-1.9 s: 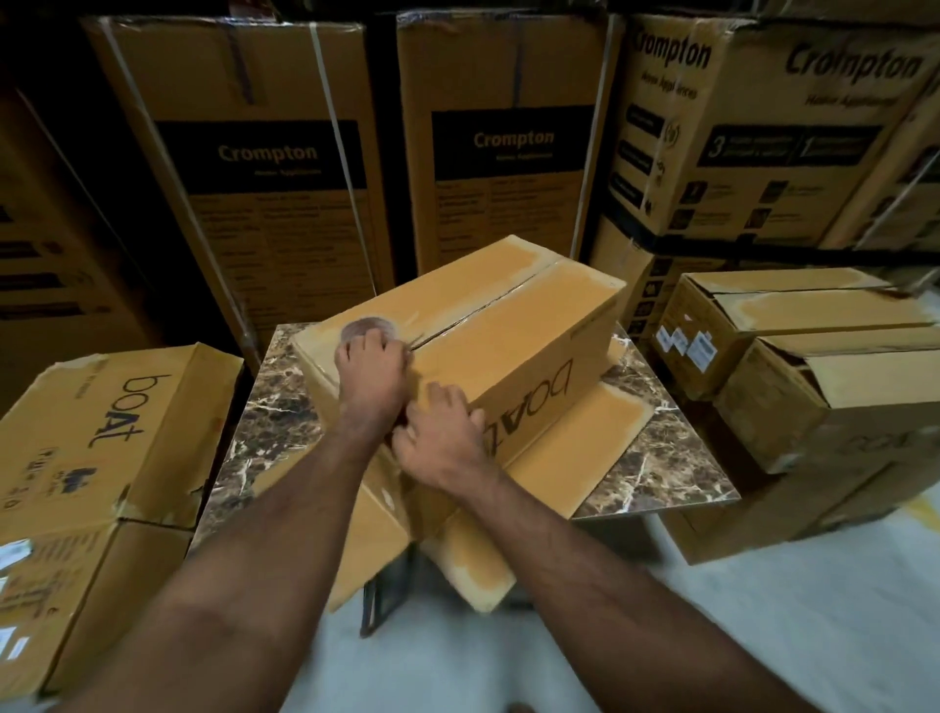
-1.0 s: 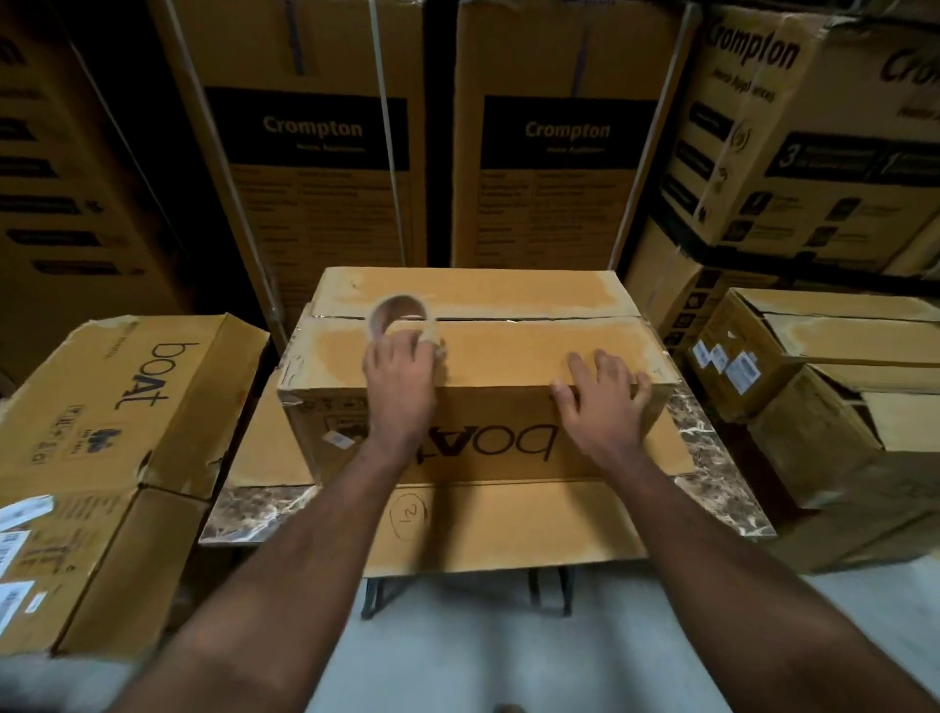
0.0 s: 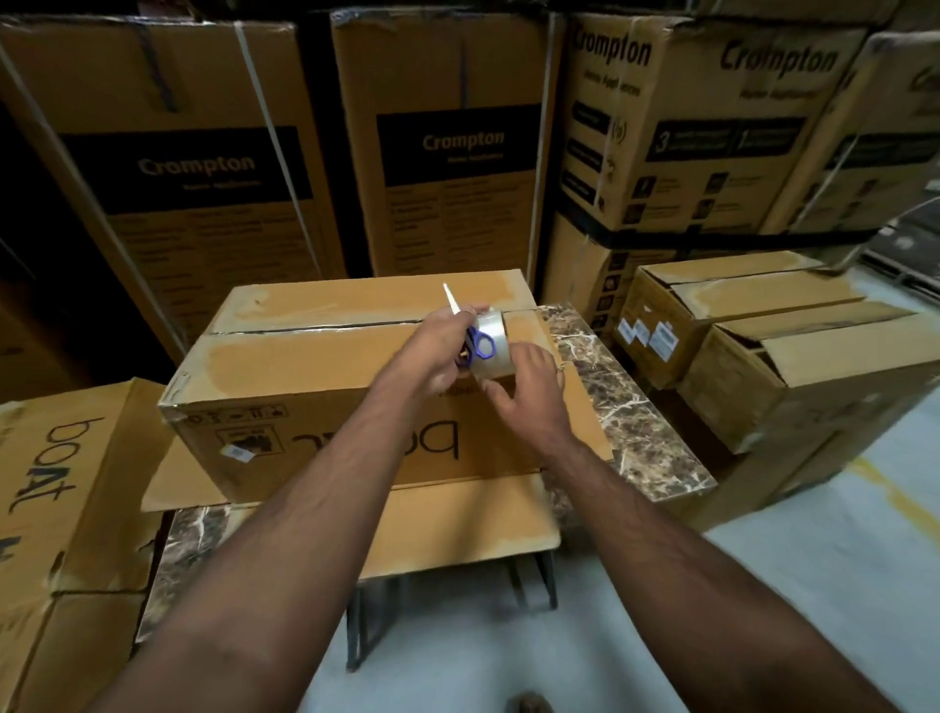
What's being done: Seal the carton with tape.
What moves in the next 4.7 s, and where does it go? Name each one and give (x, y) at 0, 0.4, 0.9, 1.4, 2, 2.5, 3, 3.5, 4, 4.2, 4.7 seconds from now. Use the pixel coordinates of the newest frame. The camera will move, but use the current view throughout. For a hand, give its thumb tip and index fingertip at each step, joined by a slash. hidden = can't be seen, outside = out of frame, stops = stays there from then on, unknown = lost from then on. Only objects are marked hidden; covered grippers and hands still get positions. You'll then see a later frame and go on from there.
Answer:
roll of clear tape: (489, 344) (533, 315) (566, 290) (548, 274) (544, 266) stops
blue-handled scissors: (468, 331) (511, 287) (524, 258) (515, 251) (511, 236) (511, 240) (512, 244) (512, 246) (514, 249) (504, 264) (507, 258)
left hand: (471, 316)/(493, 309) (527, 271)/(530, 280) (552, 258)/(555, 265) (537, 245)/(536, 250) (528, 233)/(527, 240) (522, 245)/(517, 251) (522, 248)/(520, 254) (523, 250)/(521, 255) (524, 255)/(521, 260) (521, 269)/(519, 276) (506, 270)/(501, 272)
right hand: (482, 381)/(501, 353) (525, 344)/(539, 291) (569, 311)/(569, 287) (550, 286)/(554, 282) (540, 287)/(542, 274) (541, 247)/(540, 247) stops

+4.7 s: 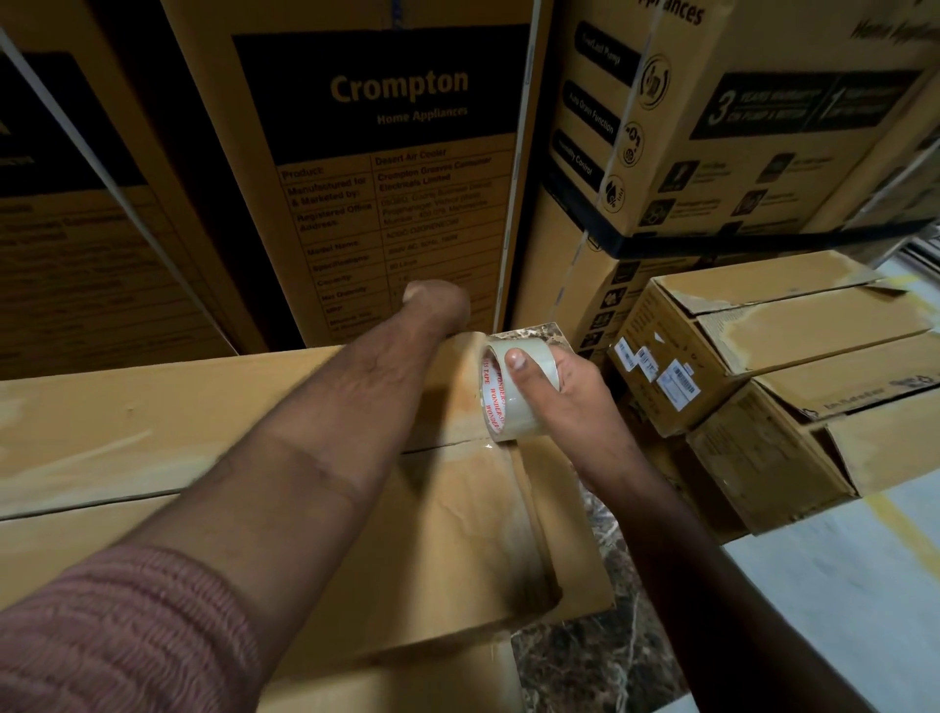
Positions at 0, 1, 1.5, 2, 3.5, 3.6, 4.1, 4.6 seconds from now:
brown boAt cardboard carton: (264, 522) (264, 522) (264, 522) (264, 522) (202, 573) (198, 565) (205, 569) (198, 567)
roll of clear tape: (519, 388) (536, 475) (555, 551) (578, 606) outside outside outside outside
blue-handled scissors: (454, 321) (463, 315) (477, 357) (481, 393) (499, 521) (498, 514) (498, 525) (524, 587)
left hand: (456, 329)/(448, 328) (487, 334)/(463, 328) (495, 367)/(477, 359) (497, 420)/(482, 374) (534, 559)/(506, 482) (532, 555)/(502, 479) (548, 609)/(495, 502) (525, 661)/(507, 551)
right hand: (515, 352)/(503, 357) (533, 482)/(530, 458) (540, 542)/(539, 501) (559, 583)/(549, 543) outside outside outside outside

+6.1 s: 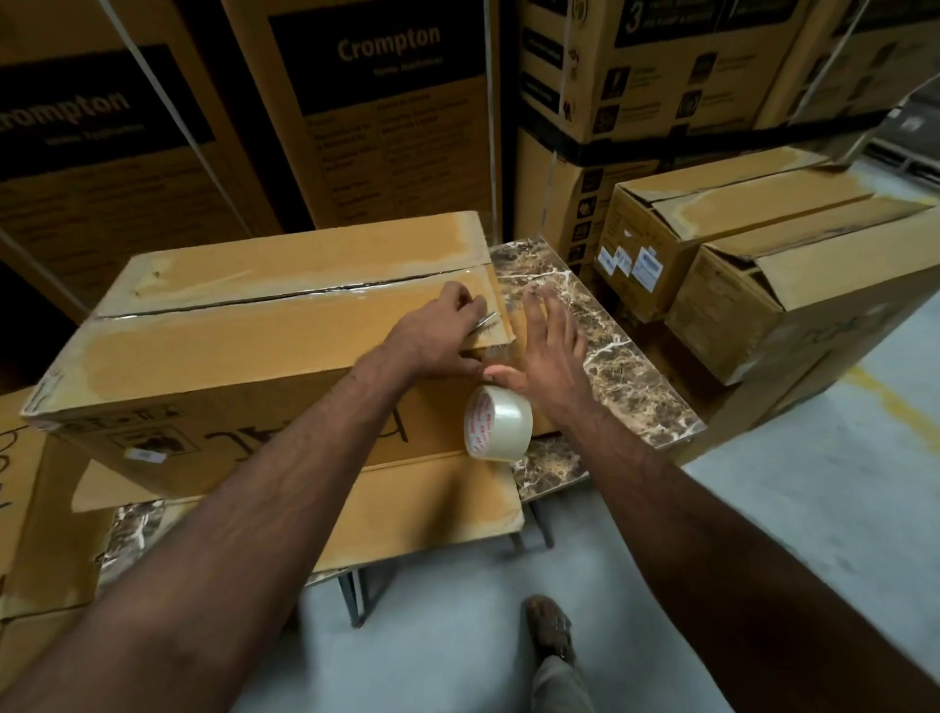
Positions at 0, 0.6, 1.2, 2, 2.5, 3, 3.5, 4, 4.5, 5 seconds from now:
roll of clear tape: (498, 423) (498, 423) (498, 423) (513, 429) (503, 416) (498, 423) (503, 426) (496, 447) (531, 429) (595, 411)
blue-handled scissors: (480, 323) (485, 327) (498, 344) (556, 388) (571, 391) (546, 384) (546, 379) (555, 387) (556, 366) (611, 351)
left hand: (488, 357)/(483, 286) (497, 350)/(482, 298) (489, 266)/(523, 305) (489, 346)/(502, 373) (508, 390)/(497, 377) (500, 398)/(495, 386) (492, 386)/(494, 387) (490, 402)/(496, 405) (531, 399)/(533, 399) (603, 374)/(606, 368)
right hand: (481, 367)/(530, 284) (493, 363)/(506, 296) (506, 356)/(494, 345) (574, 406)/(551, 392) (587, 405)/(571, 398) (560, 392)/(541, 392) (564, 385)/(546, 387) (572, 404)/(556, 397) (557, 391)/(546, 358) (609, 377)/(608, 345)

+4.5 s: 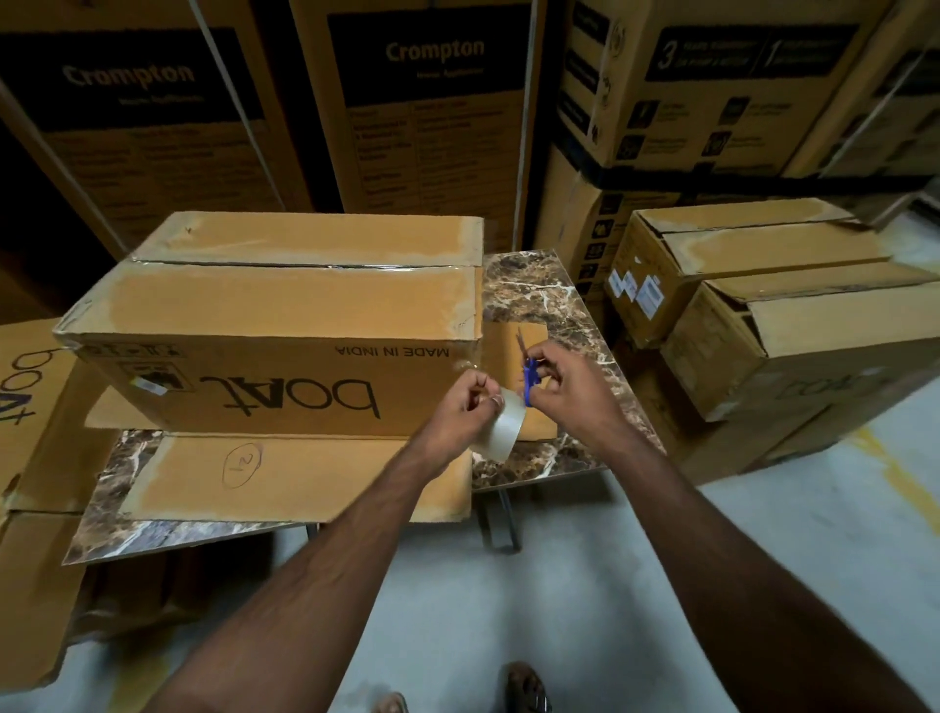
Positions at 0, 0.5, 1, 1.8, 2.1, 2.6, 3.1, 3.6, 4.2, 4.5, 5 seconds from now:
brown boAt cardboard carton: (286, 335) (286, 335) (286, 335) (286, 335) (286, 335) (286, 335) (286, 335) (286, 335) (286, 335) (313, 315) (314, 320)
roll of clear tape: (499, 425) (558, 420) (551, 412) (539, 397) (549, 377) (559, 351) (553, 324) (499, 228) (406, 167) (418, 203) (423, 203)
blue-handled scissors: (527, 370) (576, 366) (571, 359) (554, 350) (578, 324) (592, 299) (589, 275) (525, 203) (447, 174) (458, 214) (460, 223)
left hand: (498, 395)/(500, 395) (565, 386)/(568, 381) (558, 369)/(558, 368) (533, 346)/(533, 345) (533, 327)/(538, 324) (554, 305)/(563, 302) (556, 276)/(561, 278) (486, 164)/(516, 186) (443, 172)/(434, 179) (451, 217)/(444, 216) (457, 228)/(448, 222)
right hand: (524, 394)/(520, 362) (569, 389)/(574, 359) (569, 382)/(563, 348) (558, 369)/(546, 333) (571, 345)/(568, 308) (577, 320)/(582, 287) (574, 296)/(574, 268) (517, 227)/(536, 201) (467, 240)/(482, 223) (475, 244)/(496, 244) (481, 210)/(501, 211)

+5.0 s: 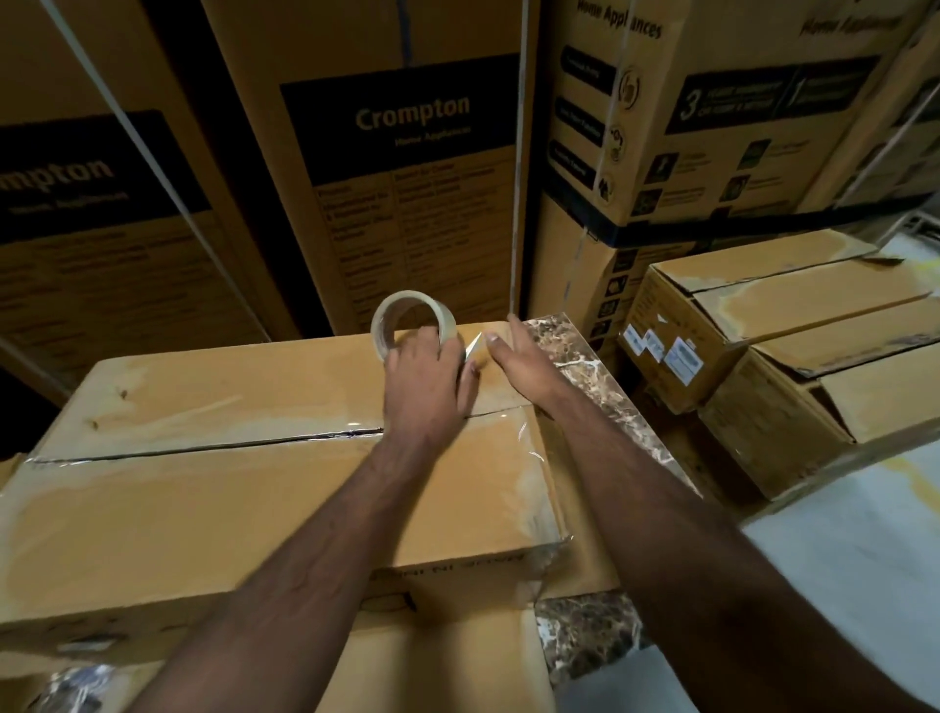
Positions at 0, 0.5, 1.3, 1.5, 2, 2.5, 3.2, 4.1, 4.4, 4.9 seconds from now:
brown boAt cardboard carton: (286, 492) (291, 483) (311, 513) (307, 513) (311, 507) (308, 528) (311, 514) (327, 525) (305, 559) (305, 559)
roll of clear tape: (413, 328) (404, 313) (413, 377) (415, 376) (410, 364) (404, 378) (421, 376) (415, 365) (524, 336) (674, 520)
blue-handled scissors: (468, 353) (457, 336) (481, 413) (481, 414) (475, 400) (473, 410) (480, 415) (477, 400) (576, 361) (655, 552)
left hand: (468, 362)/(451, 350) (463, 350)/(443, 348) (485, 429)/(467, 414) (488, 426)/(467, 406) (477, 421)/(459, 411) (476, 428)/(456, 411) (485, 423)/(472, 404) (491, 408)/(471, 391) (599, 375)/(585, 376) (655, 543)/(668, 551)
right hand: (491, 331)/(507, 319) (479, 406)/(505, 350) (550, 469)/(536, 418) (568, 454)/(534, 431) (530, 517)/(519, 449) (546, 507)/(527, 436) (483, 297)/(460, 323) (486, 406)/(502, 350) (606, 382)/(578, 363) (687, 575)/(692, 557)

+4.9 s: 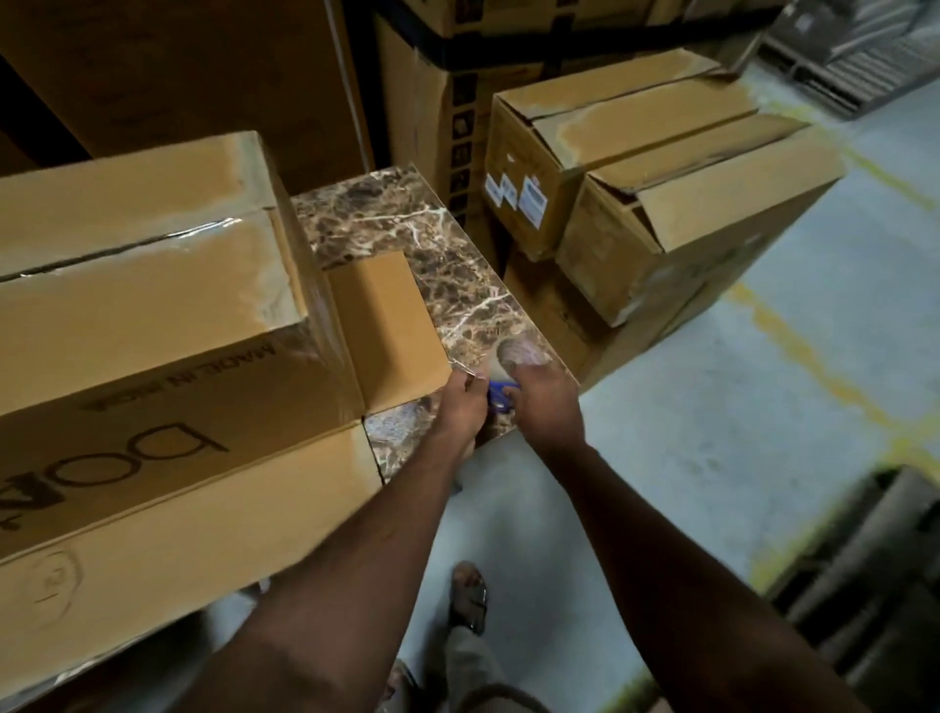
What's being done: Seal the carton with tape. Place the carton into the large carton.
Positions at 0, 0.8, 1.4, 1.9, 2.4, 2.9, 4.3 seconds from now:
brown boAt cardboard carton: (162, 360) (122, 387) (4, 397) outside outside outside (175, 381)
roll of clear tape: (517, 363) (535, 381) stops
blue-handled scissors: (492, 390) (512, 401) stops
left hand: (478, 376)/(490, 381) (410, 234)/(383, 217) (254, 298)/(176, 249) outside outside outside outside
right hand: (508, 401)/(515, 385) (409, 345)/(397, 401) (252, 343)/(217, 364) outside outside (16, 180)/(56, 105) (325, 411)/(321, 390)

